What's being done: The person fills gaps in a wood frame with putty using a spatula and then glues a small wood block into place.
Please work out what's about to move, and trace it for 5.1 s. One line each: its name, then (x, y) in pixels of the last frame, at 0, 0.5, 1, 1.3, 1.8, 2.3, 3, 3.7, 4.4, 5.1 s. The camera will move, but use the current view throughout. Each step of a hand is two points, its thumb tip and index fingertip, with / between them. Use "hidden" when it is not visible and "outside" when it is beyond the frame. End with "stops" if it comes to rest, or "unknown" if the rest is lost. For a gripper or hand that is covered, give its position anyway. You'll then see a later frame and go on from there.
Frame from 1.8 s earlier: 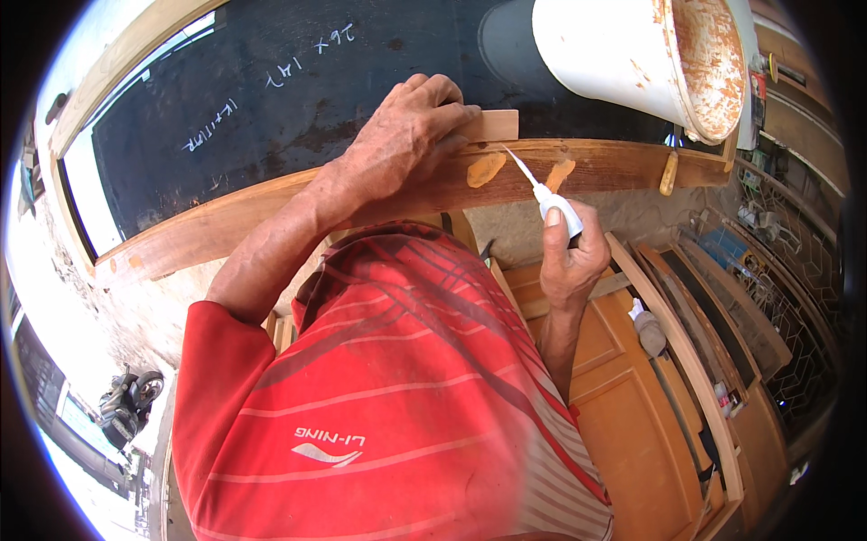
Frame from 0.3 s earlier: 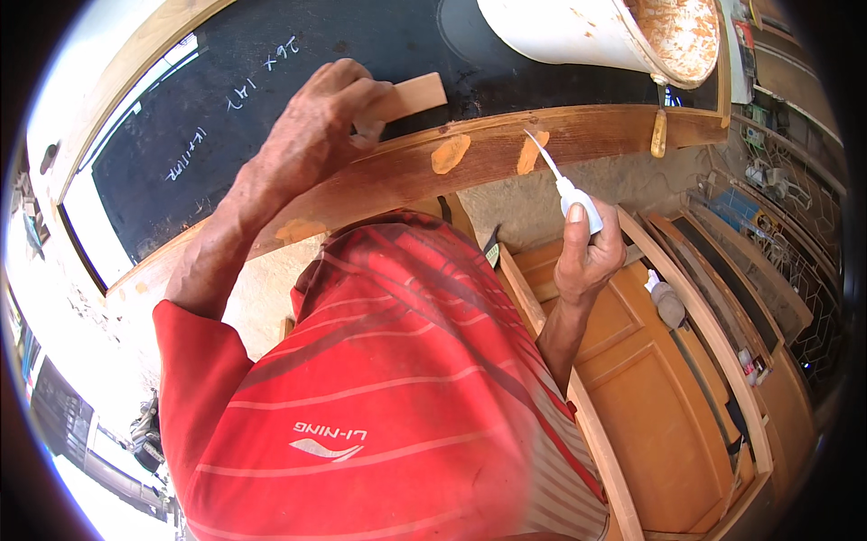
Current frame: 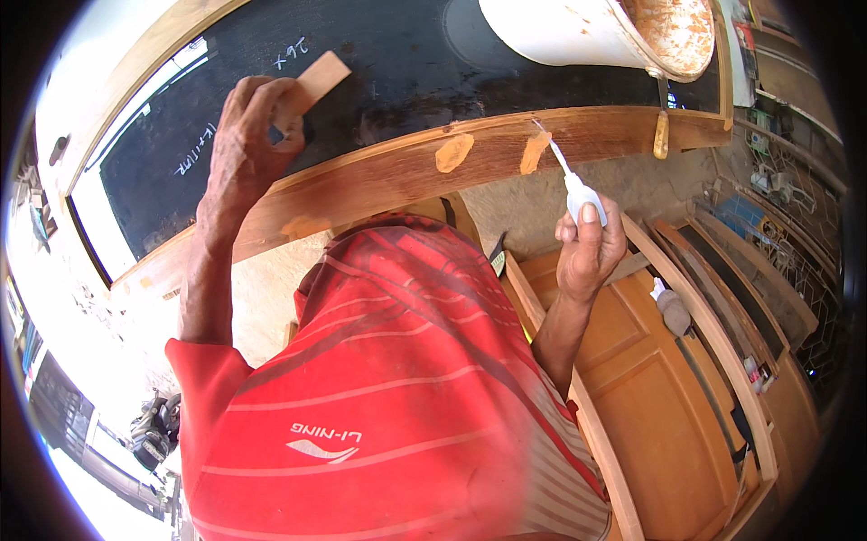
small rectangular wood block: (312, 85) (219, 125) stops
white glue bottle with long nozzle: (584, 202) (637, 164) hidden hidden hidden hidden hidden hidden hidden hidden
metal spatula with yellow handle: (662, 118) (662, 118) (662, 118) (657, 103) (678, 107) (550, 128) (507, 119) (489, 122) (473, 129) (481, 130)
left hand: (286, 121)/(289, 83) (245, 184)/(221, 158) (306, 188)/(290, 168) (304, 183)/(288, 167) (283, 183)/(273, 172) (280, 182)/(271, 170) (285, 185)/(275, 171) (289, 183)/(279, 170) stops
right hand: (588, 207)/(575, 195) (634, 175)/(636, 154) (630, 68)/(635, 65) (636, 68)/(647, 66) (670, 113)/(671, 105) (560, 130)/(550, 114) (542, 117)/(526, 105) (532, 120)/(516, 108) (525, 121)/(507, 109) (549, 135)/(524, 115)

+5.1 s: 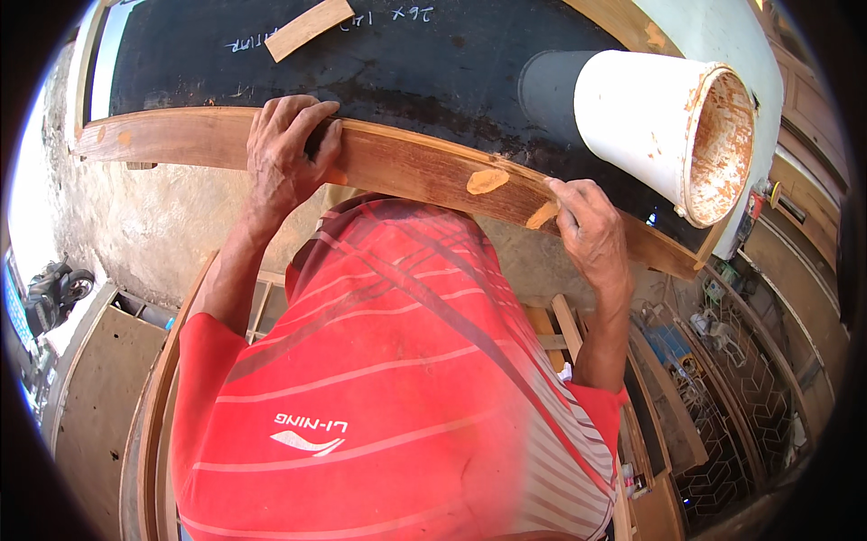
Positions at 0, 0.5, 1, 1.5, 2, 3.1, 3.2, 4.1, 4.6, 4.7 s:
metal spatula with yellow handle: (534, 179) (528, 184) (571, 182) (599, 207) (516, 164) (511, 168) (501, 163) (527, 153) (518, 149) (507, 143)
left hand: (331, 124)/(333, 103) (336, 127)/(337, 105) (339, 127)/(341, 105) (345, 111)/(332, 84) (351, 102)/(344, 90) stops
right hand: (564, 207)/(555, 181) (554, 211)/(541, 183) (580, 200)/(580, 185) (597, 219)/(606, 190) (547, 179)/(525, 154) (546, 184)/(518, 160) (543, 181)/(515, 158) (535, 168)/(526, 133) (523, 165)/(518, 130) (519, 162)/(514, 126)

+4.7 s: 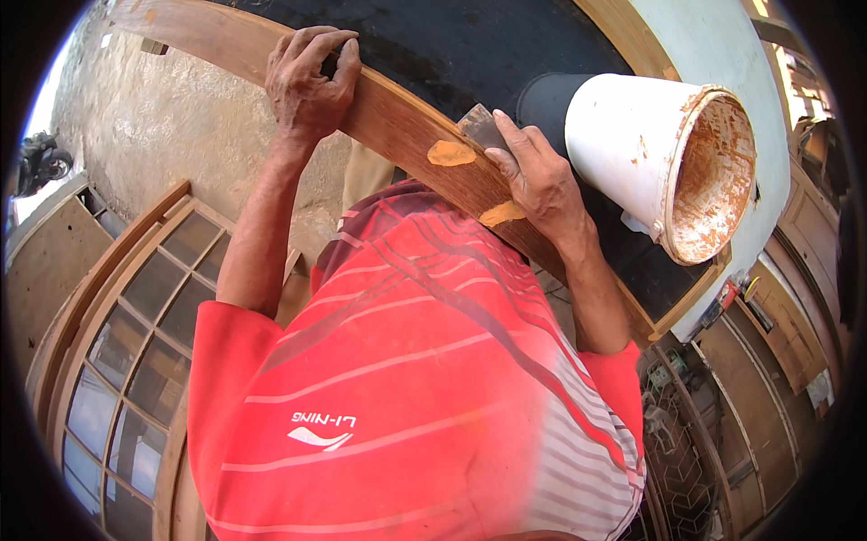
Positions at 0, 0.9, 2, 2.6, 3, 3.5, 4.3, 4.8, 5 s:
metal spatula with yellow handle: (489, 134) (500, 143) (503, 142) (498, 138) (506, 141) (506, 144) (503, 147) (528, 178) (627, 291)
right hand: (496, 157)/(502, 118) (503, 162)/(507, 123) (507, 160)/(513, 122) (502, 156)/(506, 121) (505, 157)/(510, 121) (509, 159)/(513, 125) (500, 163)/(505, 127) (517, 193)/(533, 153) (606, 277)/(656, 245)

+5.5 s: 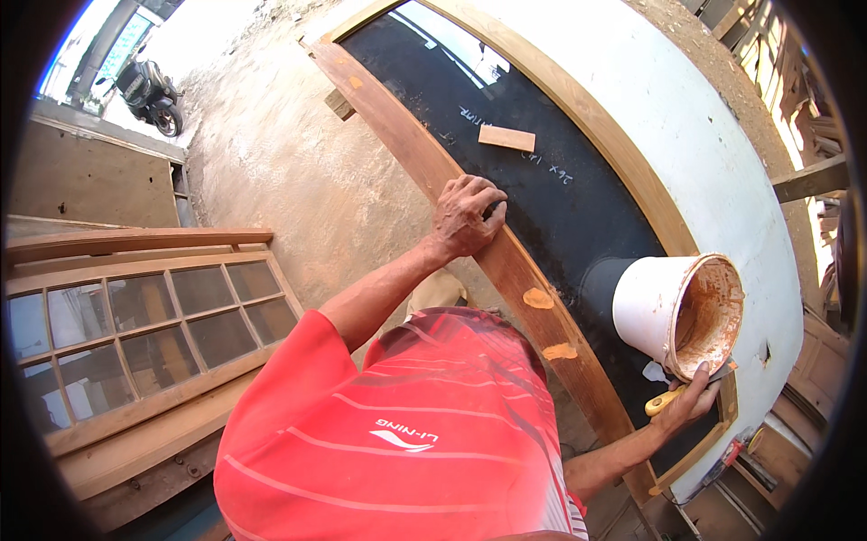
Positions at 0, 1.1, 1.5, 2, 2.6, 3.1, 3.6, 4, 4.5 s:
small rectangular wood block: (507, 138) (507, 138) (507, 138) (540, 172) (491, 160) (341, 123) (323, 100) (325, 98) (325, 93)
metal spatula with yellow handle: (688, 390) (481, 42) (455, 25) (566, 175) (505, 134) (344, 71) (481, 125) (499, 129) (491, 123)
white plastic bucket with orange stains: (680, 314) (437, 42) (417, 33) stops
left hand: (501, 207)/(502, 198) (352, 126)/(357, 124) (340, 113)/(342, 113) (325, 65)/(334, 73) (333, 117)/(344, 129) (326, 105)/(343, 114) (314, 88)/(322, 89) (317, 82)/(322, 81) (316, 73)/(325, 75)
right hand: (710, 365)/(712, 355) (502, 36)/(511, 30) (474, 17)/(486, 23) (556, 159)/(601, 186) (518, 140)/(522, 151) (357, 89)/(367, 92) (493, 142)/(520, 129) (508, 147)/(525, 133) (497, 145)/(519, 131)

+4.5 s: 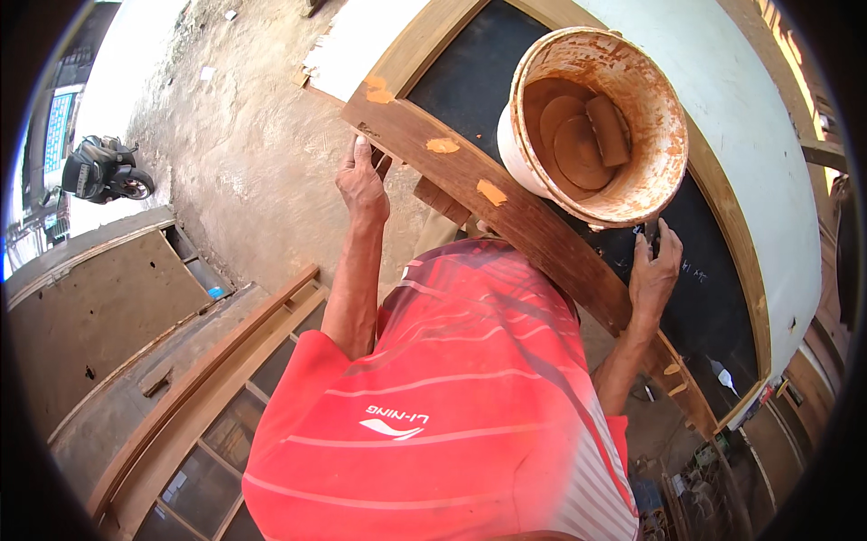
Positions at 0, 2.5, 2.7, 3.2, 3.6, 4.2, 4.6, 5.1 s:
small rectangular wood block: (374, 153) (387, 145) (396, 143) (402, 142) (395, 143) stops
metal spatula with yellow handle: (652, 235) (646, 256) stops
left hand: (359, 138)/(364, 128) (380, 138)/(381, 135) (390, 137)/(392, 134) (395, 134)/(399, 132) stops
right hand: (643, 238)/(662, 220) (692, 257)/(708, 252) (728, 290)/(735, 291) (445, 199)/(442, 175) (425, 173)/(414, 156) stops

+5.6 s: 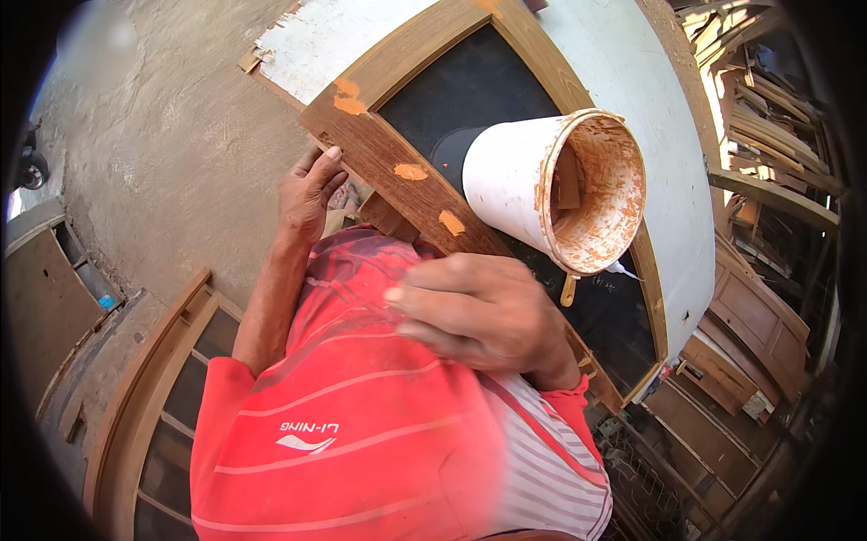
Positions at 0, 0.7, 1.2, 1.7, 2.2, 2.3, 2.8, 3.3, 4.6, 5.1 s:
small rectangular wood block: (329, 153) (356, 154) (354, 158) (356, 156) (356, 155) (358, 154) (360, 152) stops
left hand: (337, 152)/(340, 143) (353, 147)/(360, 140) (352, 149)/(358, 143) (352, 148)/(357, 142) (353, 152)/(350, 146) (355, 155)/(351, 148) (361, 155)/(355, 148) (363, 153)/(361, 150) (359, 148)/(370, 146) (362, 146)/(361, 144)
right hand: (417, 305)/(416, 274) (528, 168)/(523, 161) (569, 174)/(565, 159) (596, 198)/(601, 176) (369, 150)/(370, 139) (362, 147)/(364, 136) (353, 140)/(356, 133) (350, 136)/(353, 130) (355, 130)/(356, 122) (352, 137)/(349, 128)

